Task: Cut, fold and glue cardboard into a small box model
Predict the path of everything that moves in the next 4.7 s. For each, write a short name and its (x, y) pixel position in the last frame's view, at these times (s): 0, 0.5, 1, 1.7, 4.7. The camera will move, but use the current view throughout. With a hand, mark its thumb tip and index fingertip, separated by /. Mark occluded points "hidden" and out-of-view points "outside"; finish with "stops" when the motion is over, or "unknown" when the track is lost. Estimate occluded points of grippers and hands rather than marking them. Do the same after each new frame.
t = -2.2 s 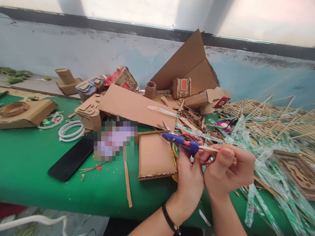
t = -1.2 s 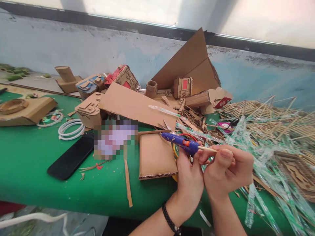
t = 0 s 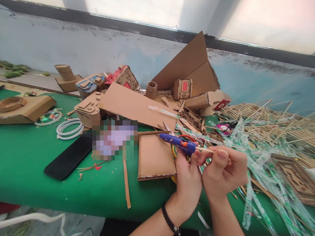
blue hot glue gun: (180, 143) (179, 142) (178, 142) (176, 140) (170, 139)
thin wooden stick: (211, 151) (210, 150) (208, 149) (205, 144) (201, 141)
left hand: (197, 149)/(195, 145) (195, 147)/(194, 145) (195, 146)/(191, 142) (191, 143)/(185, 137) (186, 140)/(180, 137)
right hand: (217, 150)/(213, 151) (216, 148)/(209, 149) (214, 146)/(208, 149) (211, 141)/(204, 145) (206, 138)/(199, 143)

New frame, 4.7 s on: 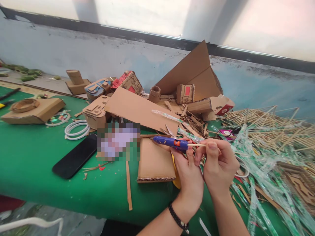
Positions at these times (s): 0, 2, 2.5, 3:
thin wooden stick: (203, 146) (198, 145) (197, 144) (196, 143)
right hand: (208, 142)/(201, 147) (200, 145)/(195, 145) (197, 144)/(193, 144) (195, 143)/(192, 142)

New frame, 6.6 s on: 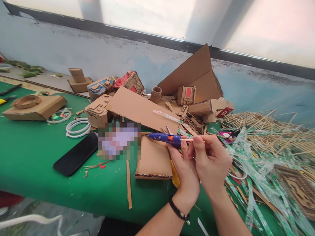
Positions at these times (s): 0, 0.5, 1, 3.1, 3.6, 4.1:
thin wooden stick: (194, 140) (193, 140) (193, 140) (198, 141) (202, 143) (224, 158)
left hand: (185, 138)/(183, 142) (186, 137)/(185, 145) (180, 136)/(185, 144) (179, 137)/(194, 145) unknown
right hand: (192, 138)/(191, 143) (192, 138)/(191, 144) (192, 137)/(188, 143) (197, 138)/(193, 143) (202, 141)/(198, 146) (226, 156)/(221, 160)

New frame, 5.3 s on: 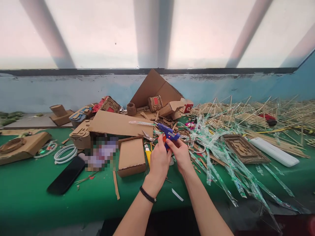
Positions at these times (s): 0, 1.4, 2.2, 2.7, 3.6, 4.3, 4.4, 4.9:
blue hot glue gun: (168, 134) (177, 126) (181, 126) stops
small plain cardboard box with end panel: (131, 156) (131, 156) (131, 157) (134, 156) (139, 134) (147, 136) (148, 135) (144, 138)
left hand: (170, 148)/(163, 134) (121, 173)/(115, 165) (122, 169)/(118, 163) (125, 161)/(124, 156) (130, 130)/(130, 125) (136, 122)/(139, 119) (137, 121)/(140, 118) (135, 122)/(138, 121)
right hand: (168, 139)/(167, 137) (183, 131)/(182, 128) (185, 125)/(185, 124) (143, 152)/(145, 159) (170, 109)/(154, 108) (162, 117)/(155, 111) (162, 117)/(157, 111) (159, 118)/(152, 117)

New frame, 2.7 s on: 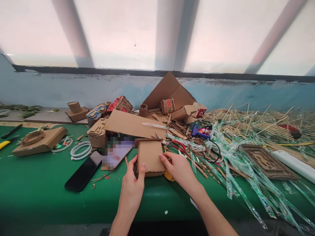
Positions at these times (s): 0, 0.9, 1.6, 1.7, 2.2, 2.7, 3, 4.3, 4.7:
small plain cardboard box with end panel: (151, 157) (159, 135) (163, 138) (164, 137) (160, 140) (163, 146) (163, 145) (167, 148) (168, 149)
left hand: (143, 162)/(140, 157) (152, 131)/(150, 125) (154, 123)/(157, 120) (156, 122)/(158, 119) (152, 123)/(154, 122) (156, 127)/(159, 128) (154, 128)/(158, 128) (152, 124)/(157, 136) (153, 127)/(160, 133)
right hand: (160, 154)/(160, 161) (192, 112)/(173, 110) (182, 120)/(172, 113) (182, 120)/(174, 113) (178, 121)/(168, 119) (179, 124)/(167, 126) (178, 124)/(167, 126) (185, 122)/(174, 135) (181, 124)/(173, 136)

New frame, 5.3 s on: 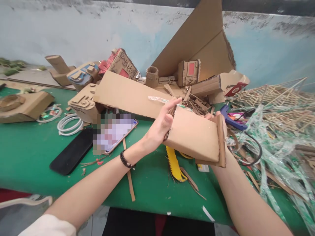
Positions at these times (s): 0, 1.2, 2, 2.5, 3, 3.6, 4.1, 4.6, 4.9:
small plain cardboard box with end panel: (195, 136) (196, 137) (190, 139) (189, 138) (188, 138) (185, 139) (184, 138) (178, 126) (180, 129)
left hand: (175, 110)/(181, 101) (162, 106)/(177, 120) (160, 108)/(180, 117) (163, 105)/(183, 112) (164, 106)/(185, 114) (161, 108)/(180, 116) (162, 104)/(178, 112) (164, 109)/(173, 112) (158, 94)/(179, 103)
right hand: (222, 109)/(206, 124) (241, 98)/(204, 119) (223, 100)/(193, 116) (220, 101)/(192, 115) (217, 102)/(193, 116) (217, 99)/(189, 116) (216, 101)/(188, 114) (228, 104)/(202, 109) (219, 101)/(197, 108)

